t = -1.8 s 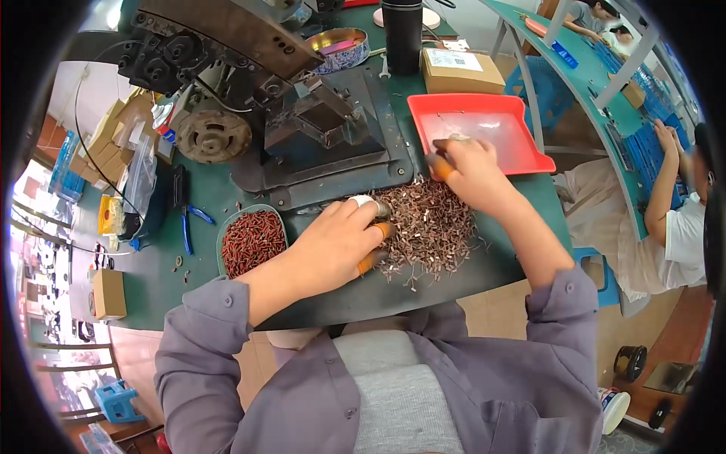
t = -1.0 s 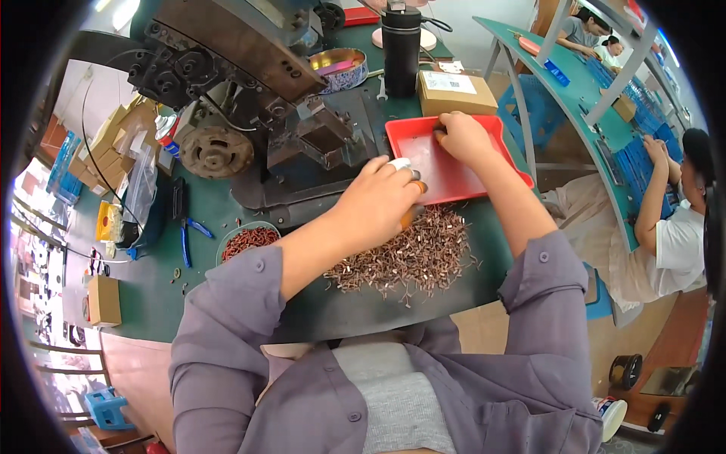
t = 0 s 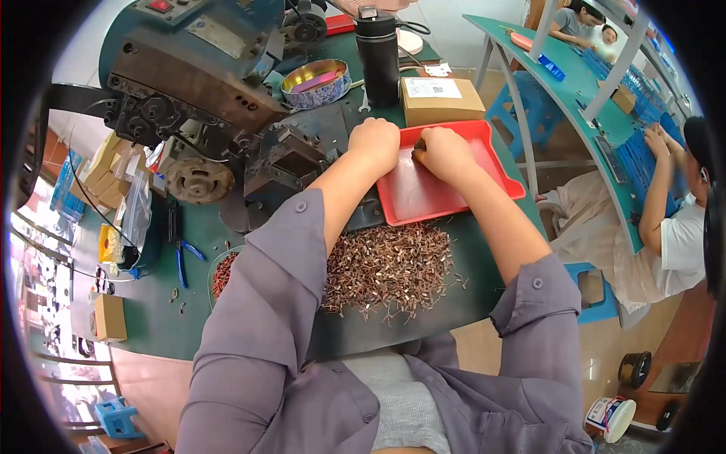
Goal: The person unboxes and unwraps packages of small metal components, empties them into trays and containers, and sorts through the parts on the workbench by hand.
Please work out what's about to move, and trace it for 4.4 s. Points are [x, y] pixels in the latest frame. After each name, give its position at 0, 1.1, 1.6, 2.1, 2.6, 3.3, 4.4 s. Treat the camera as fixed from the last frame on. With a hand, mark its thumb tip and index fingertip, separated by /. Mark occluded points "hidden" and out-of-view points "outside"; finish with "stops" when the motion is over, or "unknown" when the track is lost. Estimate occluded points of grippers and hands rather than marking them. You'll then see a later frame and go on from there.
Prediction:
left hand: [387, 146]/[384, 144] [388, 244]/[389, 222] [381, 290]/[390, 254] [339, 155]/[393, 125] unknown
right hand: [417, 157]/[423, 150] [409, 279]/[411, 248] [418, 282]/[414, 261] [404, 259]/[395, 249] [261, 320]/[241, 301] [256, 347]/[254, 350] [388, 292]/[381, 249]

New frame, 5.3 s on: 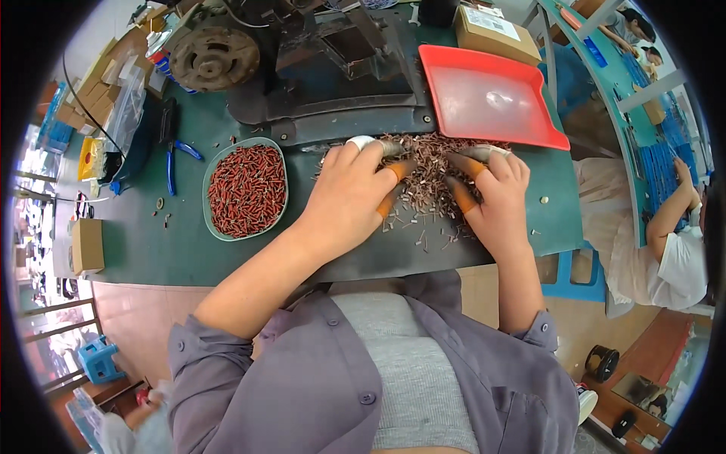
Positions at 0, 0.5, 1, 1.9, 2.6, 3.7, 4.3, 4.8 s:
left hand: [392, 201]/[408, 177] [441, 249]/[472, 226] [483, 224]/[496, 192] [368, 227]/[390, 209] [392, 262]/[416, 236] [392, 239]/[394, 209] [329, 202]/[321, 190] [291, 229]/[281, 215]
right hand: [456, 185]/[456, 162] [534, 228]/[544, 217] [533, 241]/[541, 236] [448, 225]/[454, 213] [453, 252]/[452, 238] [414, 228]/[418, 219] [364, 211]/[366, 202] [364, 203]/[366, 195]

